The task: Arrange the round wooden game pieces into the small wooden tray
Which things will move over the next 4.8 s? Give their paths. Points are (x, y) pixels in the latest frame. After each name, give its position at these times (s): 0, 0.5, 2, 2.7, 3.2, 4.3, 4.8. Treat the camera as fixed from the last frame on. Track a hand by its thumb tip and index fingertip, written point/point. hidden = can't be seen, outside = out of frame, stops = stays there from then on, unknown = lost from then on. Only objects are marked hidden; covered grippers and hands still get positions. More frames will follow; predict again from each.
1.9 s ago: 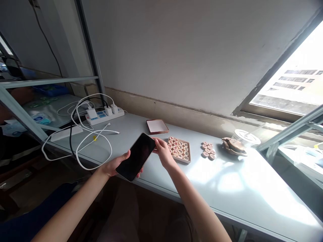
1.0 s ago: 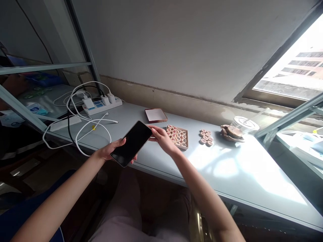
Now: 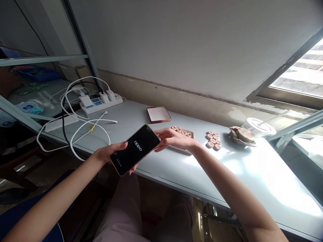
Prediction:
black smartphone: (135, 150) (136, 138) (142, 137) (144, 136) (143, 134) (144, 128) (142, 128)
clear phone case with red card: (135, 151) (136, 138) (142, 137) (143, 135) (142, 133) (143, 126) (141, 125)
left hand: (128, 144)/(139, 160) (133, 132)/(140, 144) (141, 139)/(144, 131) (143, 138)/(146, 132) (143, 138)/(144, 134) unknown
right hand: (160, 146)/(146, 140) (165, 125)/(154, 121) (155, 126)/(157, 122) (155, 126)/(159, 124) (153, 126)/(155, 121) (144, 130)/(149, 129) (141, 129)/(141, 125)

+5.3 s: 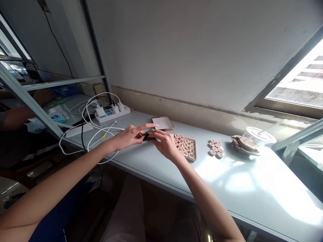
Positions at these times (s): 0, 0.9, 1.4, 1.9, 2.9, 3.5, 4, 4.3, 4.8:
black smartphone: (149, 136) (160, 149) (157, 151) (156, 154) hidden (138, 134) (142, 133) (137, 131) (133, 133)
clear phone case with red card: (148, 134) (158, 150) (156, 152) (156, 155) (124, 132) (123, 128) (119, 126) stops
left hand: (146, 139)/(155, 129) (157, 153)/(160, 135) (160, 144)/(157, 131) (160, 135)/(155, 135) (130, 115)/(126, 117) (131, 140)/(130, 127) (146, 135)/(143, 126) (139, 134)/(138, 126) (128, 127)/(127, 122)
right hand: (150, 139)/(146, 139) (164, 135)/(163, 134) (159, 125)/(158, 131) (156, 119)/(159, 130) unknown

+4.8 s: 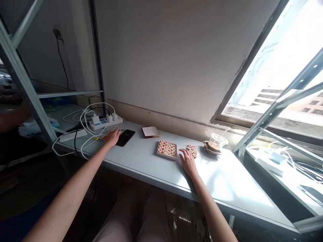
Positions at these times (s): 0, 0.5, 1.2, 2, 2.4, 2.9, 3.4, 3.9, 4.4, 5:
small square wooden tray: (167, 150) (167, 150) (167, 150) (167, 150) (167, 150) (167, 150) (167, 150) (167, 149) (165, 151) (166, 156)
round wooden game piece: hidden hidden hidden (171, 146) (188, 145) hidden hidden hidden hidden hidden
round wooden game piece: hidden hidden hidden hidden hidden (170, 148) (188, 146) hidden hidden hidden
round wooden game piece: hidden hidden hidden hidden hidden hidden hidden (170, 148) (187, 147) hidden
left hand: (121, 132)/(120, 129) (120, 133)/(120, 129) (143, 127)/(145, 125) (161, 139)/(163, 141) (162, 139)/(163, 141) (161, 140)/(164, 141) (161, 142)/(162, 141) (161, 141)/(163, 141) (162, 142)/(163, 142) (163, 145)/(165, 145)
right hand: (180, 154)/(178, 151) (183, 152)/(180, 149) (174, 141)/(173, 140) (168, 147)/(167, 144) (186, 146)/(186, 144) (167, 149)/(166, 146) (186, 148)/(184, 145) (166, 150)/(164, 149) (183, 149)/(181, 147) (166, 146)/(165, 144)

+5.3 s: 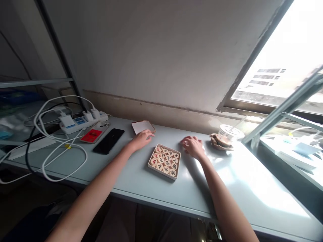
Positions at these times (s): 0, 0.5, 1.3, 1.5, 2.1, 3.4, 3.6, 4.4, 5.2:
small square wooden tray: (165, 162) (165, 162) (165, 162) (165, 162) (162, 160) (155, 155) stops
round wooden game piece: hidden hidden (163, 153) (171, 143) hidden hidden hidden hidden hidden
left hand: (150, 138)/(154, 137) (112, 134)/(114, 127) (133, 133)/(141, 128) (158, 139)/(161, 137) (156, 145)/(158, 144) (141, 120)/(150, 127) (137, 119)/(151, 122) (152, 144)/(152, 143) (133, 118)/(150, 121)
right hand: (182, 143)/(180, 143) (170, 147)/(165, 148) (159, 154)/(156, 152) (169, 148)/(167, 144) (162, 157)/(156, 153) (147, 160)/(141, 160) (159, 154)/(157, 150) (171, 148)/(166, 147) (169, 143)/(169, 143)

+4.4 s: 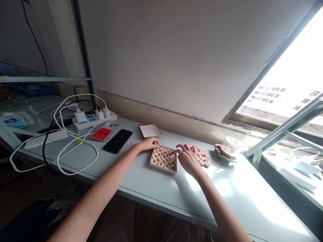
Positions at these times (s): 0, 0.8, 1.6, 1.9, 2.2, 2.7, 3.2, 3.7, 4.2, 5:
round wooden game piece: hidden hidden hidden hidden hidden hidden (172, 159) (191, 149) hidden hidden
left hand: (160, 147)/(159, 147) (147, 121)/(162, 125) (158, 136)/(159, 140) (156, 137)/(158, 135) (160, 144)/(159, 146) (160, 145)/(158, 146) (159, 146)/(159, 146) (158, 146)/(159, 146) (158, 144)/(158, 144) (157, 143)/(158, 144)
right hand: (179, 153)/(174, 152) (177, 149)/(177, 148) (179, 154)/(178, 151) (183, 149)/(183, 150) (184, 149)/(184, 151) (189, 150)/(185, 147) (170, 159)/(171, 158) (188, 148)/(187, 147) (177, 154)/(176, 153) (186, 150)/(187, 147)

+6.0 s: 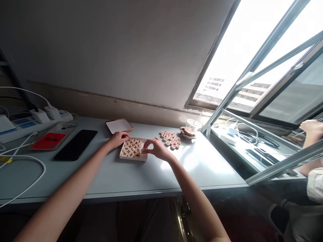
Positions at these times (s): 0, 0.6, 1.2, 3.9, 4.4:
round wooden game piece: (143, 151) (164, 140) (166, 141) hidden hidden
right hand: (144, 151)/(145, 149) (163, 140)/(160, 139) (163, 143)/(162, 141) unknown

